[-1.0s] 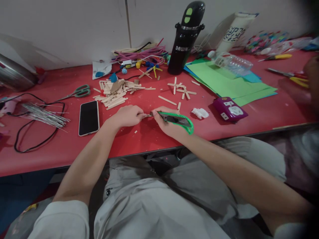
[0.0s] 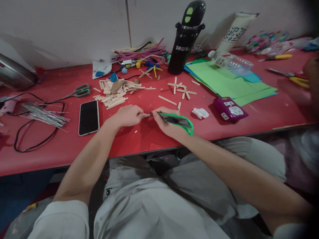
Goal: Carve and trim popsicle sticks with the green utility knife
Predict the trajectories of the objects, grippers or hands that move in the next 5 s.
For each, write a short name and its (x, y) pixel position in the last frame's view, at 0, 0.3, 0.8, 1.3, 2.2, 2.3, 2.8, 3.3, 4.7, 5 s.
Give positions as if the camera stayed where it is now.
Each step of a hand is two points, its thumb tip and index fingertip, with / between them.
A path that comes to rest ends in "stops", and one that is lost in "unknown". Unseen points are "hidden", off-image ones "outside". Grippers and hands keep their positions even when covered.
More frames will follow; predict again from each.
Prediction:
left hand: (145, 116)/(137, 121) (145, 116)/(136, 121) (145, 116)/(136, 121) (146, 116)/(137, 122) (148, 102)/(138, 111) (148, 102)/(136, 110) (148, 105)/(138, 112) (148, 105)/(138, 112) (147, 103)/(138, 111) (146, 104)/(136, 111)
right hand: (153, 112)/(154, 117) (153, 112)/(153, 116) (154, 111)/(153, 115) (153, 112)/(154, 115) (154, 109)/(152, 115) (154, 110)/(152, 114) (152, 112)/(150, 116) (152, 113)/(150, 117) (149, 114)/(147, 118) (149, 116)/(147, 120)

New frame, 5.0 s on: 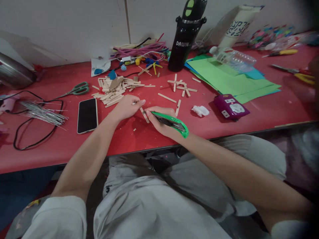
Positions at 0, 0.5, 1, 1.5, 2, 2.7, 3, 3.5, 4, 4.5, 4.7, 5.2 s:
green utility knife: (168, 121) (168, 123) (170, 122) (171, 121) (172, 121) (178, 118) (175, 117) (173, 117) (172, 117) (171, 118) (171, 118) (168, 119)
wooden popsicle stick: (145, 116) (145, 115) (145, 115) (146, 115) (147, 115) (143, 109) (145, 111) (145, 113) stops
left hand: (145, 101)/(135, 109) (144, 102)/(134, 109) (146, 101)/(135, 108) (146, 101)/(137, 110) (146, 102)/(139, 110) (141, 97)/(131, 105) (143, 101)/(133, 108) (143, 112)/(139, 119) (142, 115)/(138, 120) stops
right hand: (148, 113)/(146, 117) (148, 114)/(146, 118) (149, 112)/(147, 118) (149, 111)/(148, 119) (150, 111)/(147, 116) (153, 108)/(150, 110) (151, 108)/(150, 113) (150, 109)/(150, 112) (150, 110)/(149, 113) (149, 110)/(148, 114) stops

